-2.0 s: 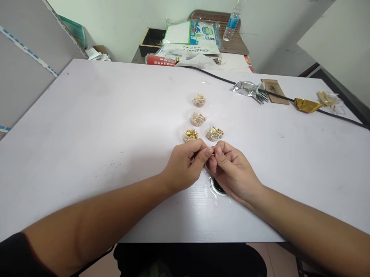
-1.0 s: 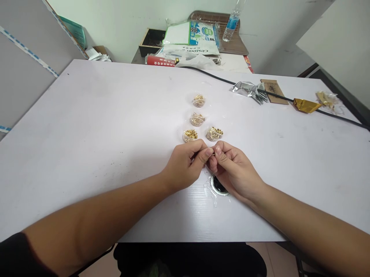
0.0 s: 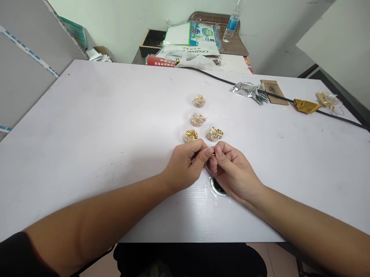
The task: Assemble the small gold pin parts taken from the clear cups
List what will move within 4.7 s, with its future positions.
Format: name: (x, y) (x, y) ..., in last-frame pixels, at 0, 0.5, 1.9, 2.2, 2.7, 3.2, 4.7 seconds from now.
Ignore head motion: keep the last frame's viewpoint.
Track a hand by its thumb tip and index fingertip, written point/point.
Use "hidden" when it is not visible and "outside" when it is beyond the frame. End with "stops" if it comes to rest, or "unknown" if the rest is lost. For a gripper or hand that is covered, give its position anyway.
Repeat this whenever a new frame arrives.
left hand: (219, 151)/(207, 164) (218, 150)/(207, 165) (216, 151)/(208, 165) (218, 150)/(209, 165) (218, 151)/(208, 165) (210, 143)/(202, 162) (214, 151)/(209, 164)
right hand: (214, 146)/(217, 160) (215, 147)/(217, 161) (213, 148)/(215, 159) (212, 147)/(216, 158) (214, 146)/(217, 158) (213, 153)/(211, 151) (216, 152)/(217, 152)

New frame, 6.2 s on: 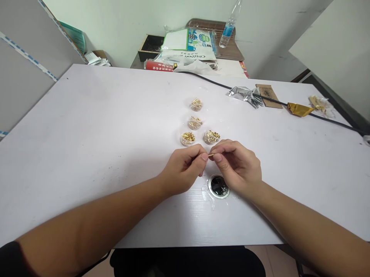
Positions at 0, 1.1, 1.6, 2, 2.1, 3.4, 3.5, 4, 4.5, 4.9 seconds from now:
thin gold pin: (210, 155) (210, 158) (213, 160) (214, 162) (214, 162) (214, 162) (214, 162) (214, 161) (215, 157) (223, 154)
left hand: (208, 155)/(201, 170) (209, 160)/(202, 170) (210, 163)/(204, 172) (212, 164)/(205, 172) (211, 163)/(205, 172) (212, 164)/(208, 175) (212, 165)/(207, 175) (210, 164)/(205, 174) (211, 157)/(206, 172) (214, 153)/(211, 166)
right hand: (213, 156)/(214, 158) (215, 160)/(212, 165) (217, 159)/(215, 169) (218, 160)/(215, 170) (218, 160)/(214, 170) (217, 161)/(217, 172) (216, 161)/(217, 172) (215, 160)/(216, 171) (213, 162)/(215, 158) (226, 153)/(228, 156)

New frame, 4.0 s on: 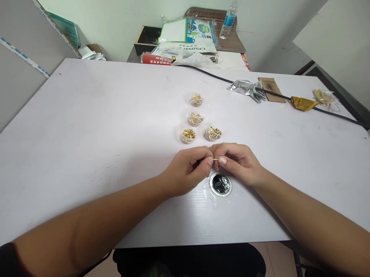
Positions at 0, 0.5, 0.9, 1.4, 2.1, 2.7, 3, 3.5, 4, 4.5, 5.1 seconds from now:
thin gold pin: (216, 159) (218, 156) (226, 152) hidden hidden hidden hidden hidden hidden hidden hidden
left hand: (212, 162)/(206, 172) (213, 155)/(208, 171) (216, 152)/(214, 165) (195, 101)/(199, 108) (198, 105)/(188, 115) (189, 117)/(190, 122) (186, 129)/(187, 131) (187, 132)/(187, 133) (188, 133)/(188, 132) (182, 129)/(185, 133) (217, 132)/(218, 144)
right hand: (217, 159)/(218, 170) (216, 161)/(217, 156) (229, 151)/(231, 154) (208, 158)/(208, 158) (209, 154)/(208, 155) (209, 153)/(208, 154) (209, 152)/(207, 152) (212, 151)/(210, 151) (213, 149)/(210, 151) (211, 150)/(209, 152) (223, 142)/(220, 142)

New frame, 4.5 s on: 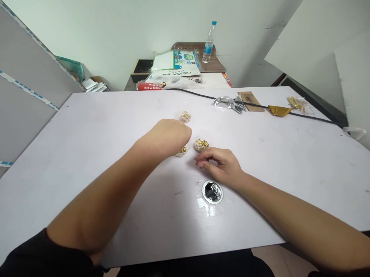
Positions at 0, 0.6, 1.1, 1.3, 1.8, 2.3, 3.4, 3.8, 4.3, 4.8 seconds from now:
thin gold pin: hidden (204, 150) (207, 149) (207, 148) (208, 149) (206, 152) (196, 166) stops
left hand: (172, 145)/(176, 148) (197, 146)/(201, 156) (201, 146)/(205, 151) (203, 147)/(204, 150) (204, 150)/(200, 153) (201, 145)/(197, 151) (195, 161)/(189, 176) (196, 162)/(194, 176) stops
right hand: (198, 161)/(197, 163) (206, 153)/(203, 154) (210, 151)/(209, 149) (210, 151)/(210, 149) (208, 153)/(206, 151) (208, 153)/(206, 153) (200, 165)/(198, 169) (200, 164)/(199, 169) (200, 167)/(196, 173) (201, 168)/(196, 173)

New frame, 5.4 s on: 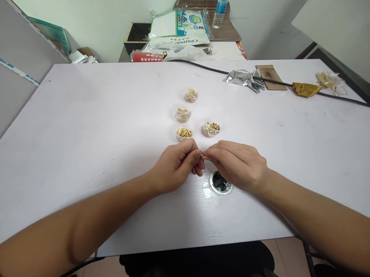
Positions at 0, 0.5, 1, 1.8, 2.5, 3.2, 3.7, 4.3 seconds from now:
left hand: (205, 150)/(199, 164) (204, 148)/(199, 162) (206, 148)/(199, 162) (200, 152)/(200, 165) (199, 156)/(197, 164) stops
right hand: (207, 158)/(202, 160) (205, 156)/(203, 162) (204, 156)/(200, 160) (211, 156)/(210, 163) (210, 154)/(209, 161) (207, 153)/(205, 160) (207, 154)/(204, 160) (211, 154)/(208, 161)

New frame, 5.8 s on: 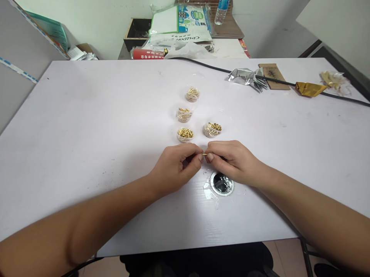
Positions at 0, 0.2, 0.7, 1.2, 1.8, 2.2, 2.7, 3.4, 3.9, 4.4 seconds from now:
thin gold pin: (205, 155) (205, 155) (205, 154) (208, 154) (205, 151) (207, 154) (210, 157) (212, 160) (210, 159) (208, 166)
left hand: (201, 157)/(200, 166) (202, 157)/(201, 166) (202, 157)/(202, 165) (203, 157)/(204, 164) (201, 152)/(201, 162) (202, 156)/(201, 168) (205, 156)/(201, 171) (203, 158)/(200, 169) (205, 158)/(201, 171) (214, 166)/(199, 171)
right hand: (209, 156)/(214, 166) (209, 156)/(213, 166) (210, 156)/(212, 166) (212, 155)/(217, 165) (210, 149)/(223, 164) (209, 149)/(217, 170) (215, 148)/(220, 174) (209, 162)/(212, 166) (211, 160)/(210, 167) (211, 166)/(206, 173)

